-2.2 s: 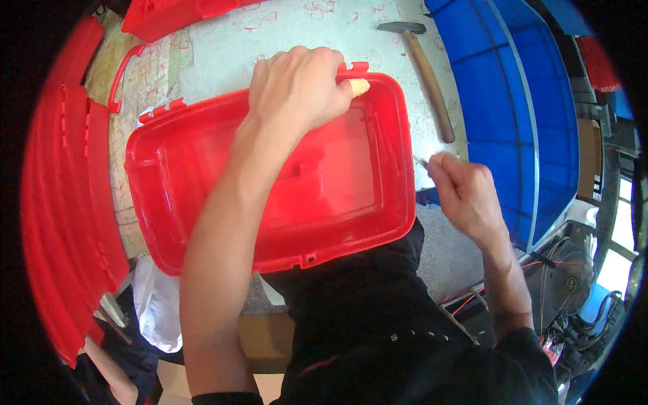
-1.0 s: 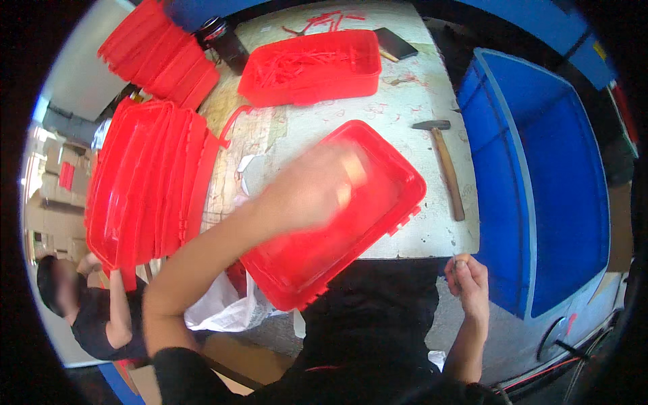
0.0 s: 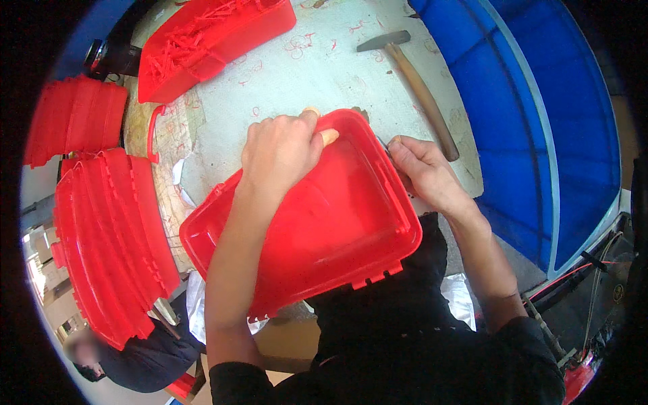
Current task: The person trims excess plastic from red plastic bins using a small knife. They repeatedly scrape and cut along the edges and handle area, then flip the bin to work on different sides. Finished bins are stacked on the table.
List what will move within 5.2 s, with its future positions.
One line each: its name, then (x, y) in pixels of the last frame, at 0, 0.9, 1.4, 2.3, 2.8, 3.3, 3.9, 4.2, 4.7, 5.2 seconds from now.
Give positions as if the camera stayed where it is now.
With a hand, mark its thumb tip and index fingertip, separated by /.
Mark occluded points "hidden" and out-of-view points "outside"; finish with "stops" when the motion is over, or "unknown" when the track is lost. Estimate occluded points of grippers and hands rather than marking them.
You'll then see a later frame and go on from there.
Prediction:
red plastic toolbox lid: (307, 215) (319, 218) (339, 228) (320, 210) (296, 207) (275, 174) (320, 172) (233, 108) (277, 133) (277, 133)
small yellow-handled knife: (388, 152) (404, 164) (399, 154) (478, 231) (460, 204) (390, 137) (369, 160) stops
red plastic handle: (153, 129) (153, 129) (153, 129) (153, 129) (153, 129) (153, 129) (153, 129) (153, 135) (154, 145) (142, 138)
left hand: (329, 135)/(304, 127) (333, 135)/(309, 129) (337, 133)/(319, 126) (324, 133)/(305, 129) (315, 136)/(294, 126) (204, 168)/(196, 155) (239, 224)/(241, 199) (233, 237)/(245, 233) (158, 123)/(159, 114) (135, 128)/(129, 133)
right hand: (390, 145)/(386, 171) (425, 166)/(429, 168) (415, 149)/(427, 155) (473, 238)/(474, 235) (437, 205)/(450, 186) (397, 136)/(400, 111) (387, 155)/(367, 129) (369, 133)/(321, 125) (400, 236)/(380, 238) (395, 249)/(383, 248)

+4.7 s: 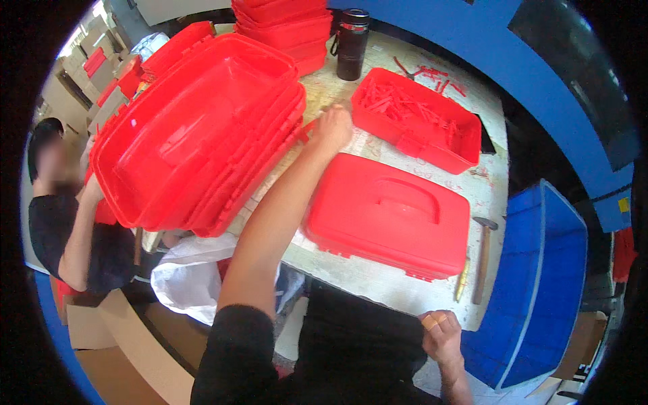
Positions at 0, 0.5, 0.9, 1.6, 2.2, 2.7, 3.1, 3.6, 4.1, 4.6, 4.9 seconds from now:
red plastic toolbox lid: (388, 216) (388, 216) (388, 216) (389, 261) (401, 263) (369, 283) (372, 233) (398, 244) (397, 246) (398, 246) (407, 279)
red plastic handle: (309, 129) (333, 124) (473, 294) (481, 246) (416, 252) (455, 302) (454, 168) (437, 234) (415, 221) (420, 225) (425, 279)
left hand: (339, 126)/(340, 120) (353, 120)/(336, 110) (432, 213)/(434, 195) (363, 191)/(348, 183) (391, 189)/(377, 181) (311, 246)/(298, 221) (325, 318)/(319, 286) (374, 288)/(365, 247) (390, 287)/(376, 242) (392, 294)/(376, 248) (434, 202)/(425, 192)
right hand: (428, 329)/(422, 322) (435, 331)/(437, 324) (453, 305)/(462, 294) (476, 247)/(460, 244) (421, 260)/(424, 255) (447, 310)/(448, 308) (453, 174)/(459, 172) (438, 223)/(432, 221) (418, 218)/(418, 220) (416, 222)/(423, 217) (428, 273)/(430, 263)

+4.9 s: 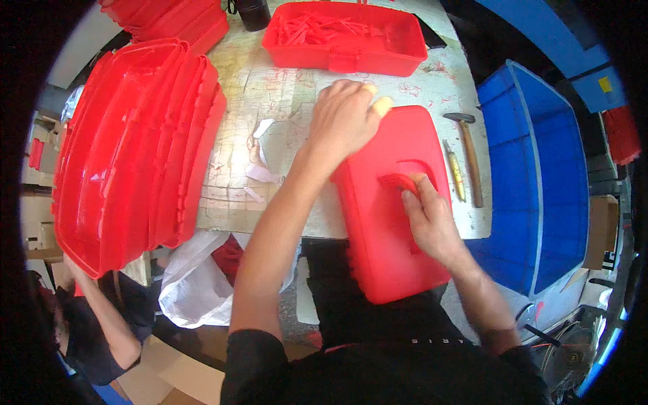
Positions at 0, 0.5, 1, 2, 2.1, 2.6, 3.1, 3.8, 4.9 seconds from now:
red plastic toolbox lid: (395, 202) (406, 227) (392, 215) (385, 210) (388, 212) (375, 199) (395, 204) (385, 232) (396, 229)
small yellow-handled knife: (455, 171) (455, 171) (455, 171) (455, 171) (455, 171) (477, 196) (447, 233) (449, 248) (446, 266)
red plastic handle: (410, 197) (443, 223) (425, 212) (408, 212) (412, 215) (402, 188) (380, 199) (416, 254) (439, 256)
left hand: (387, 110)/(374, 103) (391, 150)/(374, 153) (395, 153)/(394, 134) (355, 129)/(353, 118) (350, 124)/(346, 111) (417, 156)/(392, 154) (352, 171)/(348, 156) (379, 260)/(367, 230) (402, 274)/(386, 241)
right hand: (410, 191)/(410, 178) (441, 214)/(442, 200) (421, 198)/(423, 189) (417, 194)/(413, 164) (419, 196)/(417, 169) (476, 209)/(478, 198) (439, 231)/(443, 222) (450, 254)/(447, 250) (447, 274)/(450, 269)

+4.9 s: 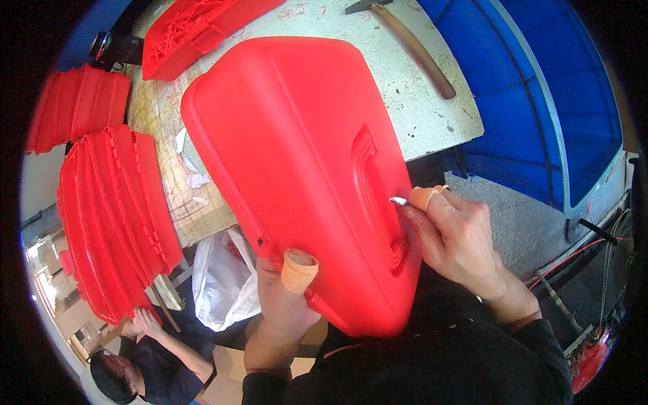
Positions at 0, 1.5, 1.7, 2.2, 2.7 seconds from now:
red plastic toolbox lid: (309, 182) (295, 188) (290, 190) hidden (74, 237)
small yellow-handled knife: (405, 204) (407, 236) (361, 272) (380, 237) (388, 217)
red plastic handle: (371, 200) (296, 215) (300, 217) hidden hidden
left hand: (286, 254)/(290, 206) (226, 237)/(248, 194) (233, 240)/(242, 186) unknown
right hand: (415, 214)/(415, 206) (393, 259)/(390, 221) (367, 277)/(344, 231) (369, 255)/(363, 235) (378, 236)/(378, 220)

